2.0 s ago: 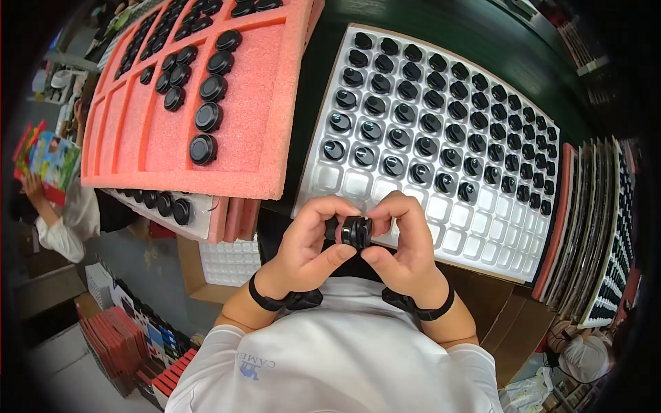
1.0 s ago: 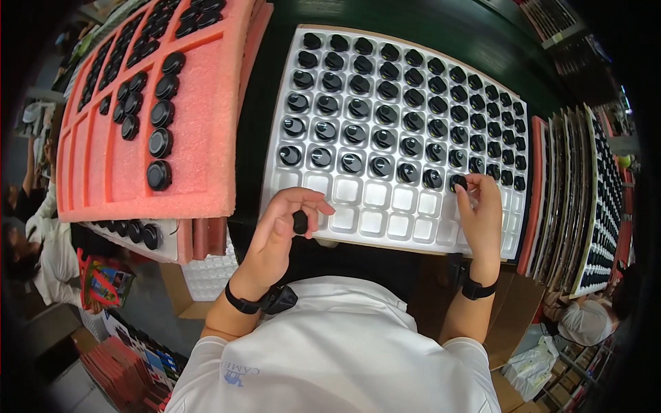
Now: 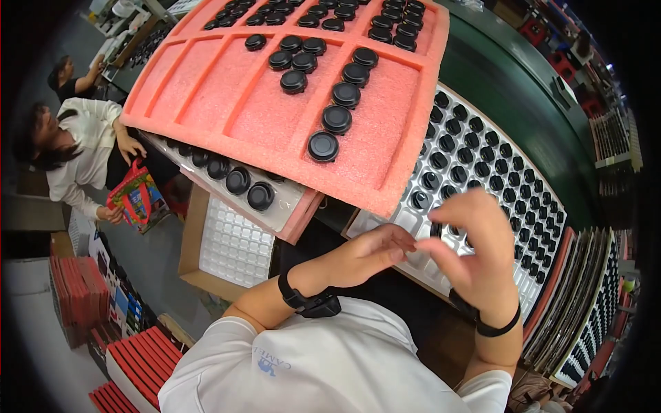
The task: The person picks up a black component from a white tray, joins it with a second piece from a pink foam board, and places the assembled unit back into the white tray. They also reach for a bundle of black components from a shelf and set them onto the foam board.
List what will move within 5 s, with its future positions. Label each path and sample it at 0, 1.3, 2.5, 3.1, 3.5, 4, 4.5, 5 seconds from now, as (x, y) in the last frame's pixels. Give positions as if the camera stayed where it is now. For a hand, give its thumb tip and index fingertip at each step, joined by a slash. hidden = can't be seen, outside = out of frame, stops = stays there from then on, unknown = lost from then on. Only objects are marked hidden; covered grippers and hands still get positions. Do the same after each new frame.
black oval cap: (436, 229) (419, 273) (426, 263) (428, 268) (426, 265) (420, 258) (464, 255) (511, 268)
round black base: (323, 147) (421, 266) (427, 262) (426, 263) (426, 264) (417, 255) (462, 252) (510, 269)
left hand: (400, 248)/(414, 241) (405, 268)/(419, 249) (406, 278)/(415, 246) unknown
right hand: (421, 248)/(440, 216) (410, 283)/(423, 262) (433, 259)/(429, 241) (424, 261)/(422, 247) (431, 263)/(427, 246) (412, 269)/(427, 246) (456, 266)/(468, 249) (507, 275)/(516, 269)

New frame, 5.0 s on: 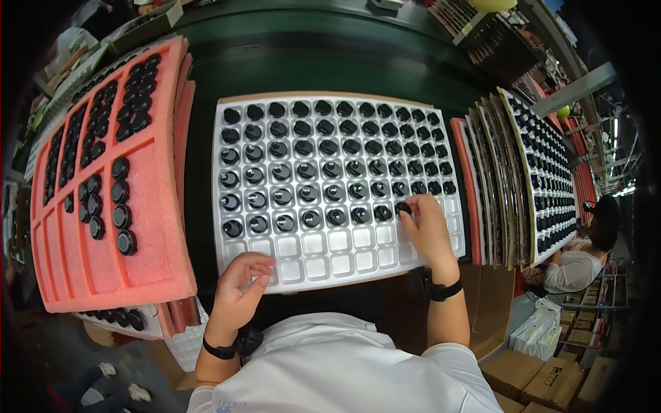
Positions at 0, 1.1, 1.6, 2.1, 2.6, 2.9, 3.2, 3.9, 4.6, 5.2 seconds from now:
black oval cap: (404, 209) (394, 220) stops
round black base: (402, 211) (394, 222) stops
stack of black oval caps: hidden hidden hidden hidden hidden hidden hidden (35, 277) (250, 307) (268, 314)
left hand: (268, 277)/(270, 262) (230, 339)/(236, 317) unknown
right hand: (408, 214)/(413, 203) outside unknown

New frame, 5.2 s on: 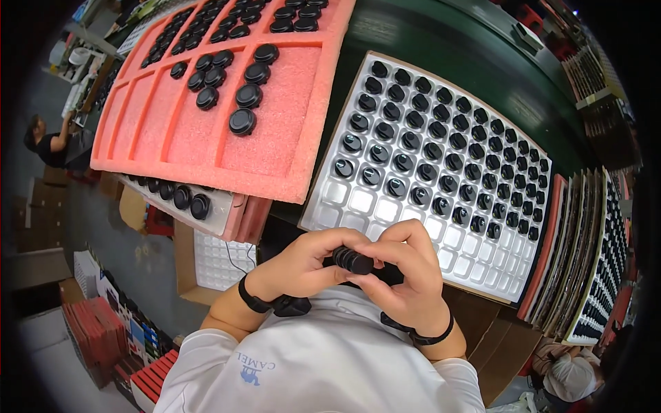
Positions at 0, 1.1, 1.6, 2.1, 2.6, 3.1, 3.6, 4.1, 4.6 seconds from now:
stack of black oval caps: (353, 260) (354, 261) (354, 255) (351, 245) (312, 253) (298, 250) (314, 240) (328, 234) (337, 254)
black oval cap: hidden hidden hidden hidden (266, 136) (229, 124) (361, 245) (413, 246) (397, 250)
round black base: (243, 122) (243, 122) (243, 122) (243, 122) (243, 122) (236, 130) (356, 245) (371, 249) (378, 248)
left hand: (358, 277)/(371, 250) (331, 248)/(373, 263) (330, 244)/(377, 250) (333, 240)/(368, 236) (333, 273)/(329, 257) (327, 266)/(310, 254) (349, 256)/(362, 225) (348, 250)/(375, 231) (371, 264)/(371, 228)
right hand: (355, 279)/(363, 244) (374, 311)/(359, 307) (366, 294)/(349, 286) (359, 270)/(367, 237) (305, 152)/(282, 122) (265, 136)/(250, 115) (376, 259)/(367, 237) (425, 238)/(395, 223) (411, 252)/(403, 226)

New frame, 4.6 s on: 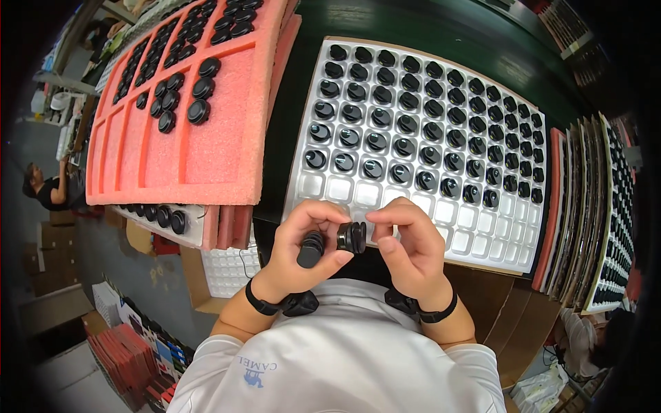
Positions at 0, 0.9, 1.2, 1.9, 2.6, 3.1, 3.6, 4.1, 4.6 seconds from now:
stack of black oval caps: (311, 249) (313, 251) (311, 252) (285, 230) (319, 222) (318, 223) (340, 231) (316, 234) (306, 232)
black oval cap: (362, 237) (362, 237) (358, 234) (322, 220) (439, 209) (511, 208) (506, 204) stops
round black base: (349, 237) (350, 237) (346, 237) (314, 218) (432, 208) (507, 208) stops
black oval cap: hidden hidden hidden hidden hidden hidden hidden (330, 231) (206, 102)
left hand: (349, 255)/(343, 217) (350, 258)/(344, 219) (348, 257)/(342, 217) (312, 225)/(306, 200) (343, 224)/(338, 202) (349, 225)/(342, 213) (368, 230)/(351, 227) (346, 227)/(329, 222) (331, 232)/(311, 234)
right hand: (385, 237)/(375, 210) (370, 228)/(361, 211) (375, 225)/(359, 208) (334, 235)/(343, 213) (434, 225)/(442, 204) (510, 213)/(518, 207) (448, 230)/(458, 207) (326, 241)/(312, 213) (226, 107)/(201, 91)

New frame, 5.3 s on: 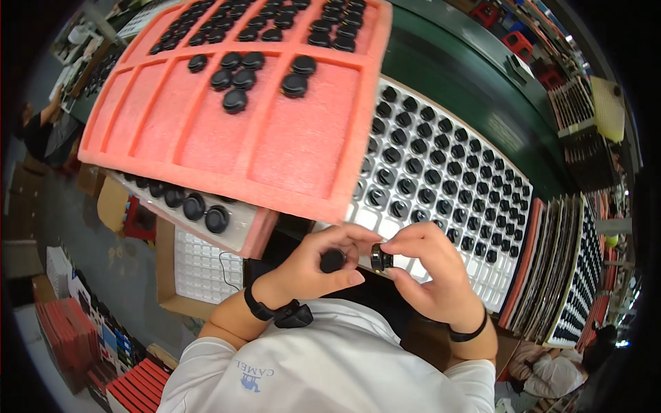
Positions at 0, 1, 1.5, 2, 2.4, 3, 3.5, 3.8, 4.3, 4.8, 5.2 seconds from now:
stack of black oval caps: (332, 261) (364, 273) (364, 276) (364, 274) (365, 271) (363, 256) (354, 252) (369, 257) (379, 262) (359, 250) (320, 249)
black oval cap: (387, 258) (409, 269) (423, 273) (429, 268) (414, 269) (439, 257) (504, 261) stops
round black base: (377, 257) (396, 268) (396, 274) (397, 272) (403, 267) (431, 256) (502, 262) stops
black oval cap: hidden hidden hidden hidden hidden hidden hidden hidden hidden (377, 131) (296, 81)
left hand: (365, 277)/(372, 248) (392, 285)/(392, 252) (391, 290)/(395, 257) (391, 289)/(395, 255) (394, 286)/(394, 252) (392, 272)/(385, 254) (382, 264)/(361, 258) (382, 267)/(373, 257) (382, 267)/(387, 255) (366, 264)/(367, 253) (352, 261)/(333, 256)
right hand: (392, 271)/(388, 248) (430, 268)/(417, 245) (415, 268)/(406, 255) (424, 262)/(411, 251) (415, 281)/(410, 253) (429, 269)/(438, 249) (499, 266)/(506, 260) (499, 262)/(508, 254) (399, 274)/(399, 249) (378, 151)/(372, 120) (308, 85)/(303, 64)

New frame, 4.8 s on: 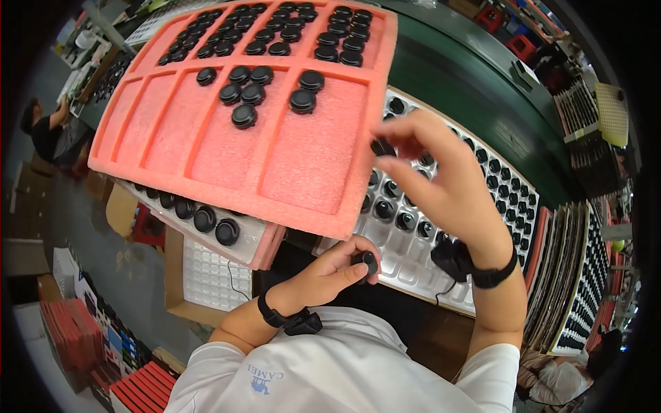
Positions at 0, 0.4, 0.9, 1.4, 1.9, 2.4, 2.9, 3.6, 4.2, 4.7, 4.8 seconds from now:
stack of black oval caps: (366, 262) (328, 260) (333, 266) (358, 276) (362, 275) (368, 285) (370, 286) (365, 283) (363, 267) stops
black oval cap: (383, 148) (305, 96) (384, 279) (414, 282) (425, 269) (422, 277) (410, 281) (407, 280) (477, 263) (515, 273) (515, 272)
round black base: (303, 101) (298, 102) (370, 277) (391, 284) (392, 274) (394, 280) (400, 282) (397, 280) (473, 263) (513, 274) (513, 273)
left hand: (372, 276)/(374, 265) (359, 272)/(340, 268) (366, 286)/(370, 264) (387, 294)/(395, 271) (391, 288)/(392, 258) (392, 297)/(399, 266) (392, 299)/(400, 268) (391, 297)/(396, 265) (387, 280)/(387, 258) stops
right hand: (384, 168)/(379, 136) (315, 100)/(310, 79) (393, 285)/(386, 266) (408, 294)/(411, 272) (439, 264)/(417, 257) (416, 273)/(412, 256) (425, 274)/(418, 262) (408, 297)/(413, 266) (476, 272)/(483, 262) (515, 277)/(521, 272) (514, 278)/(521, 272)

